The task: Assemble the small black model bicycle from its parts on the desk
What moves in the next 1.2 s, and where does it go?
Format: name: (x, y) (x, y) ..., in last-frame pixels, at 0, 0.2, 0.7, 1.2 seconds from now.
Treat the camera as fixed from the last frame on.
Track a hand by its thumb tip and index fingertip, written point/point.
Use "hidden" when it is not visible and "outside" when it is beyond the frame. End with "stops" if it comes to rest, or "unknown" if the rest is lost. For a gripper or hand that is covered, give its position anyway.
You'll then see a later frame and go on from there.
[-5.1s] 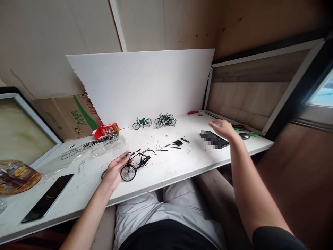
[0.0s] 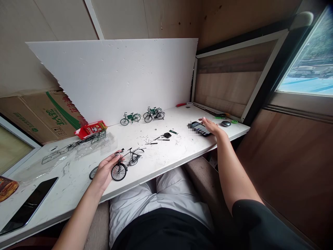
right hand: (203, 118)/(198, 121) (203, 118)/(199, 121) (200, 123)/(200, 127) (191, 127)/(198, 125)

